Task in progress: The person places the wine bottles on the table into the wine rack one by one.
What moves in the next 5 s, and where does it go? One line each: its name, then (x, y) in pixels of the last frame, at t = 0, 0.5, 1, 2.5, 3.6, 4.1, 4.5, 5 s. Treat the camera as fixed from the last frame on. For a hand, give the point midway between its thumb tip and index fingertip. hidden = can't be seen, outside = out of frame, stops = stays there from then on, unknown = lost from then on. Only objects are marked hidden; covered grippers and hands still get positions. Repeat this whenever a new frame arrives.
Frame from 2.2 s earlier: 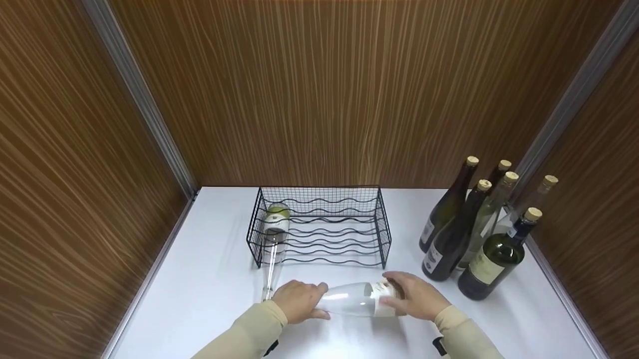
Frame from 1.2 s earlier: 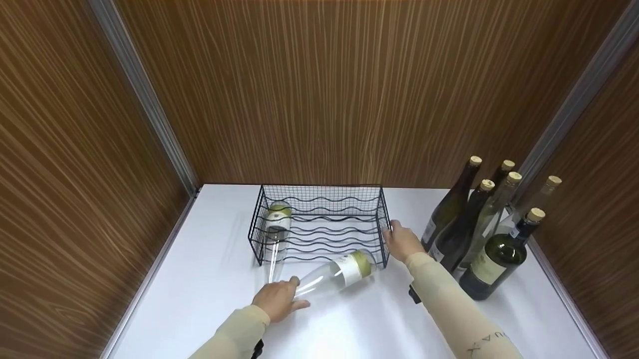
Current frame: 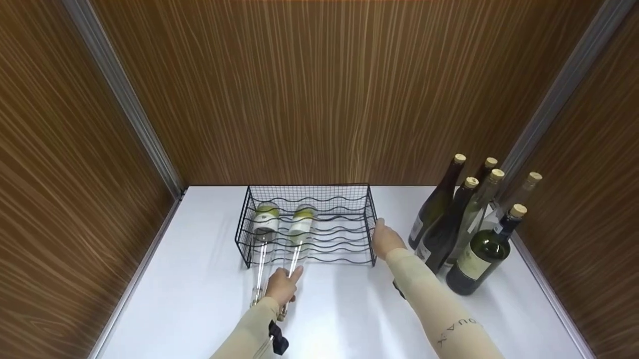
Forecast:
left hand: (302, 269) (299, 264) (305, 264) (299, 284) stops

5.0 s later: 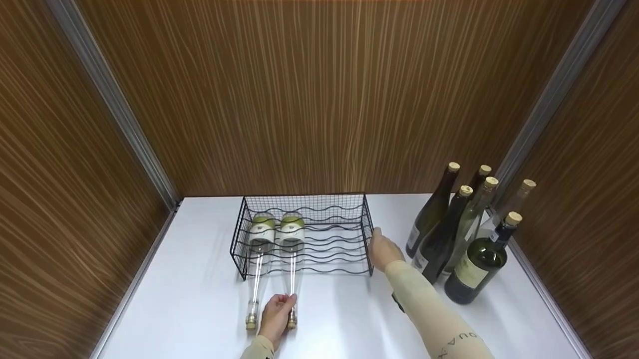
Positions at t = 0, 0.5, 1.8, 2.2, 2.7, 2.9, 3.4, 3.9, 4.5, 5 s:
tall dark green wine bottle with white label: (440, 241) (440, 241) (440, 241) (440, 241) (440, 241) (440, 241) (438, 242) (435, 243) (425, 250) (425, 249)
left hand: (298, 293) (298, 293) (286, 264) (265, 244) (272, 244) (275, 243) (280, 242) stops
right hand: (377, 234) (378, 234) (380, 236) (415, 235) (455, 228) (453, 229) (446, 231) (443, 232) (434, 238) (427, 247)

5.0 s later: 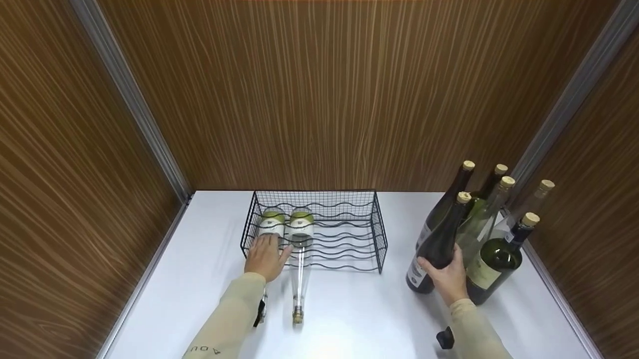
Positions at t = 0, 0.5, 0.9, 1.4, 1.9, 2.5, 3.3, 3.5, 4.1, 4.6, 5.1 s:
tall dark green wine bottle with white label: (436, 248) (437, 248) (437, 248) (436, 249) (433, 247) (430, 246) (420, 239) (420, 238) (424, 237) (411, 244) (387, 264)
left hand: (290, 238) (289, 237) (265, 221) (253, 231) (254, 231) (253, 230) (253, 230) (253, 229) (251, 222) (259, 219) (293, 231)
right hand: (438, 247) (431, 254) (432, 253) (428, 259) (425, 266) (423, 263) (420, 261) (421, 262) (426, 263) (426, 268) (420, 281)

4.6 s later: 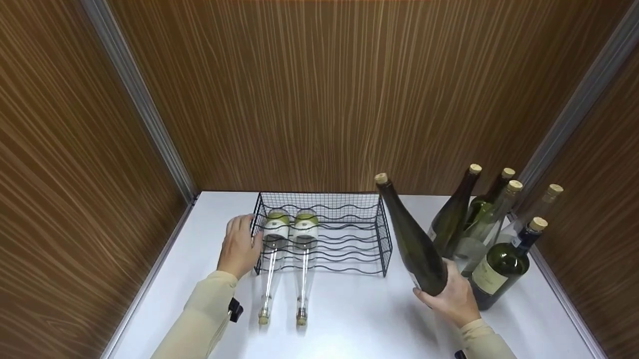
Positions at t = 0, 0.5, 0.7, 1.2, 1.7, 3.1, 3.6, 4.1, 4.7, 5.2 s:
tall dark green wine bottle with white label: (416, 247) (392, 267) (386, 279) (371, 304) (365, 313) (352, 310) (341, 298) (337, 285) (338, 275) (341, 267)
left hand: (264, 220) (298, 232) (308, 243) (337, 292) (342, 309) (318, 314) (310, 308) (311, 301) (318, 294) (333, 291)
right hand: (431, 272) (425, 285) (423, 292) (417, 307) (414, 313) (402, 278) (401, 234) (392, 230) stops

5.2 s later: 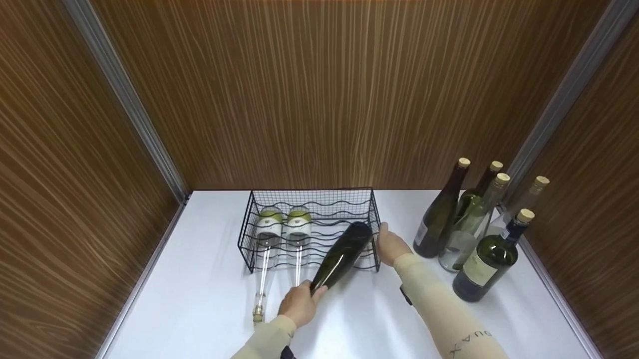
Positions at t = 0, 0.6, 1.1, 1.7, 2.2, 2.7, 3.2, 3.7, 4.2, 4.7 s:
tall dark green wine bottle with white label: (334, 263) (329, 252) stops
left hand: (327, 287) (330, 278) (333, 279) (339, 278) (342, 282) (340, 295) stops

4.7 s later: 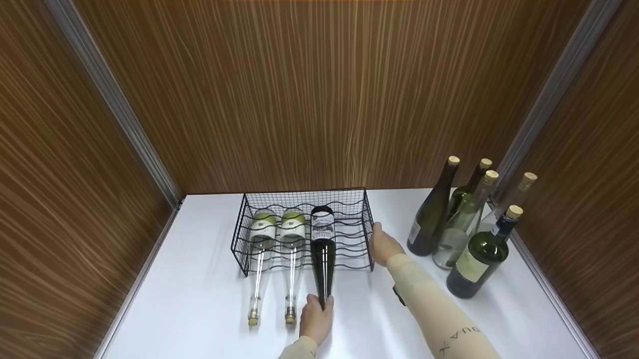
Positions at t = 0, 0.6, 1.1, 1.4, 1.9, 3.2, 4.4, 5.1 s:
left hand: (333, 296) (333, 295) (334, 297) (334, 296) (331, 290) (248, 224) (246, 231) (246, 229)
right hand: (377, 231) (377, 229) (378, 229) (377, 231) (377, 230) (376, 230) (393, 220) (450, 186)

